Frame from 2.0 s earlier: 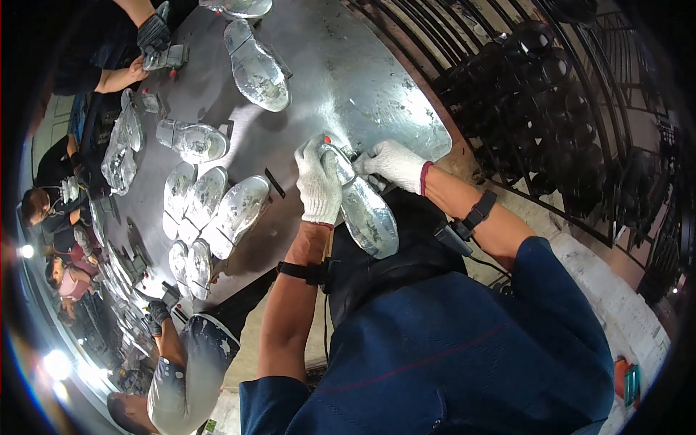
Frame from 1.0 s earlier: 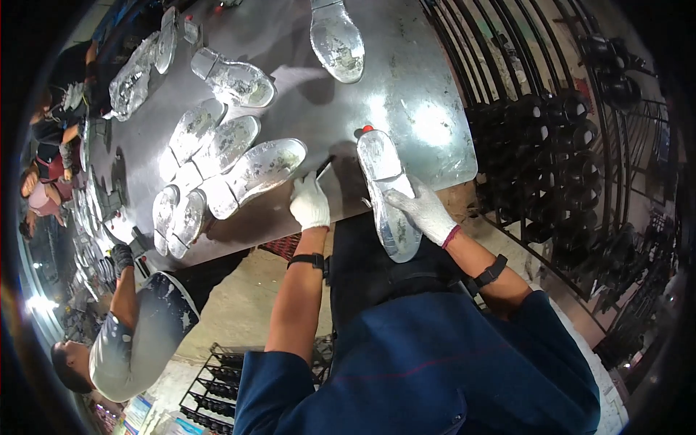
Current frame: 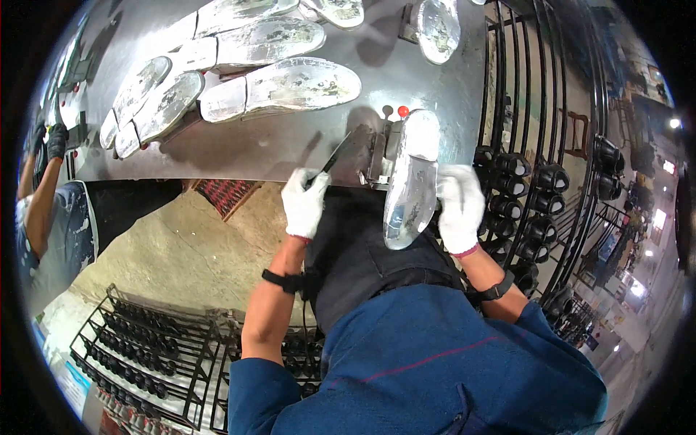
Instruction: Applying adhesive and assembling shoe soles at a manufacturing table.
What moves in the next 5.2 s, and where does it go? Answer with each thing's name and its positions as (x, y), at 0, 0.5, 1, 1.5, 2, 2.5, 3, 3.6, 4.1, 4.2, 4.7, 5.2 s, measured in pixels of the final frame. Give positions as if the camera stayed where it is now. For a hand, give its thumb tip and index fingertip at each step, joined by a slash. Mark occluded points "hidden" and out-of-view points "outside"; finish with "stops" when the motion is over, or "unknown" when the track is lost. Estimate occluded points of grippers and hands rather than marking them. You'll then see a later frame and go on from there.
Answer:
thin black blade tool: (325, 169) (440, 177) (423, 169) (417, 164) (417, 163) (417, 156) (419, 159) (417, 160) (416, 160) (415, 160) (414, 160) hidden
left hand: (324, 176)/(321, 177) (386, 194)/(382, 193) (402, 182)/(385, 167) (407, 192)/(385, 168) stops
right hand: (450, 176)/(455, 158) (429, 183)/(435, 170) (420, 176)/(426, 175) (419, 173)/(425, 171) (415, 172)/(421, 170) (419, 157)/(416, 153) (420, 170)/(417, 158) (422, 171)/(420, 157) (416, 163)/(411, 158) (417, 159)/(405, 159) (415, 170)/(414, 158) (408, 163)/(410, 165)

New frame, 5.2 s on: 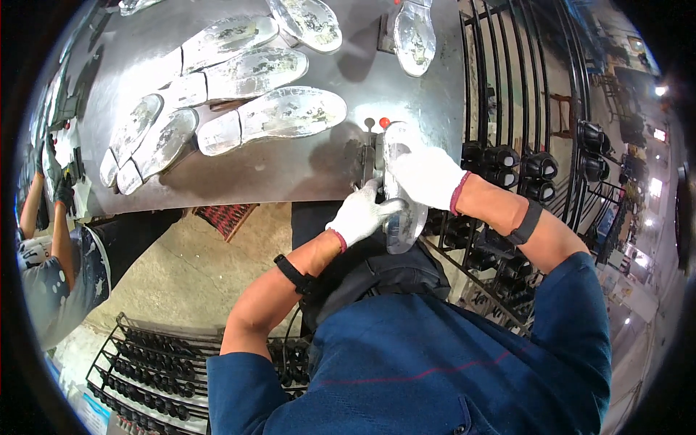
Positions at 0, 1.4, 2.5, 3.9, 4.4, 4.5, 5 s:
silver tape strip: hidden hidden hidden (382, 198) (369, 230) (364, 240) (267, 208)
left hand: (402, 204)/(380, 179) (382, 180)/(380, 170) (377, 161)/(379, 172) (375, 211)/(368, 206) (348, 260)/(342, 256) (340, 270)/(334, 266) (283, 268)/(276, 265)
right hand: (398, 175)/(400, 176) (402, 124)/(398, 124) (406, 121)/(402, 124) (399, 124)/(398, 123) stops

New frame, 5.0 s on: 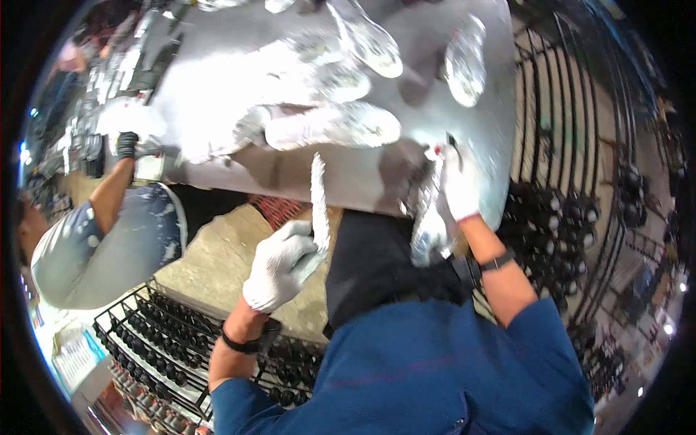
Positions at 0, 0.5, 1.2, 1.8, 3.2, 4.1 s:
thin black blade tool: (454, 146) (464, 167) (459, 157) (457, 145) (446, 223) (444, 192)
left hand: (320, 255)/(315, 250) outside (364, 122)/(372, 123) (424, 205)/(419, 206) (437, 235)/(443, 214) (445, 198)/(437, 185)
right hand: (449, 151)/(447, 153) (461, 170)/(463, 166) (457, 160)/(457, 157) (454, 152)/(452, 157) (456, 208)/(447, 218) (443, 214)/(432, 210)

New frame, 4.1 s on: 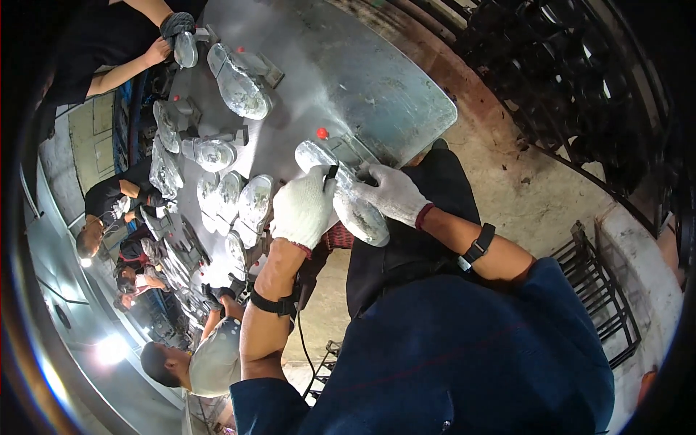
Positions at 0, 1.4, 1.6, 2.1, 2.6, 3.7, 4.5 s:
left hand: (331, 182)/(323, 175) (338, 183)/(333, 199) (338, 182)/(332, 198) (339, 185)/(335, 206) (340, 182)/(337, 200) (339, 184)/(336, 192) (338, 192)/(339, 192)
right hand: (354, 186)/(362, 179) (356, 199)/(368, 183) (355, 197)/(365, 181) (355, 199)/(365, 184) (355, 197)/(367, 186) (358, 204)/(360, 180) (356, 207)/(354, 179)

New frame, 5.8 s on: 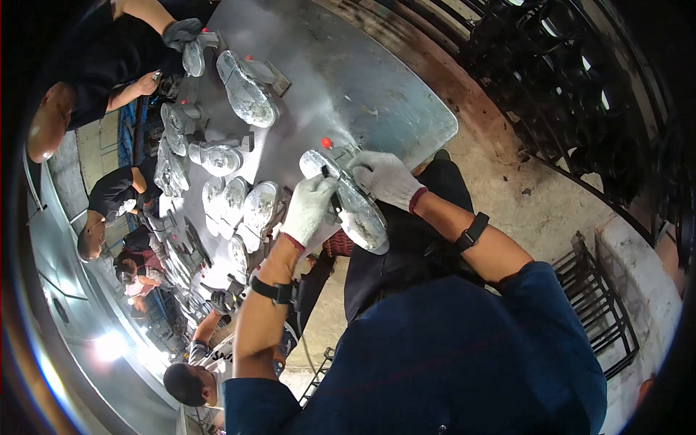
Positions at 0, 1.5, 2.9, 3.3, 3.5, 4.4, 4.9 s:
thin black blade tool: (327, 176) (334, 180) (337, 176) (339, 173) (338, 174) (342, 176) (338, 182)
silver tape strip: hidden hidden hidden hidden (364, 185) (404, 238) (430, 202)
left hand: (335, 185)/(335, 193) (331, 177)/(342, 185) (336, 172)/(340, 185) (337, 167)/(343, 178) (337, 168)/(340, 179) (342, 168)/(344, 181) (335, 175)/(339, 188)
right hand: (354, 170)/(351, 170) (346, 174)/(362, 176) (366, 176)/(360, 165) (363, 185)/(368, 175) (377, 198)/(382, 188) (446, 268)/(449, 256) (431, 220)/(435, 213)

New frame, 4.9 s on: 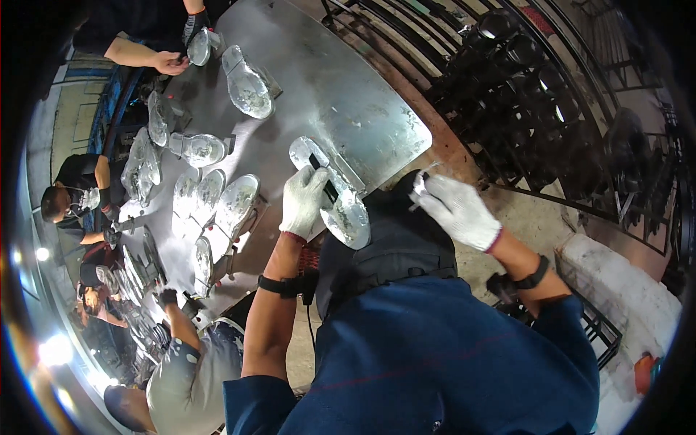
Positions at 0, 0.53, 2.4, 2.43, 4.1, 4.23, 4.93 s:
thin black blade tool: (323, 178) (305, 210) (305, 210) (305, 210) (305, 210) (299, 233) hidden
silver tape strip: (419, 187) (345, 170) (371, 231) (373, 232) hidden hidden hidden
left hand: (322, 170)/(323, 184) (281, 204)/(278, 205) (311, 217)/(309, 205) (317, 221)/(315, 209) (329, 236)/(318, 220) (318, 238)/(312, 231) (311, 240)/(309, 239)
right hand: (421, 201)/(422, 200) (355, 199)/(363, 194) (381, 241)/(385, 235) (384, 244)/(387, 238) (345, 153)/(355, 153) (337, 159)/(347, 157) (344, 167)/(350, 165)

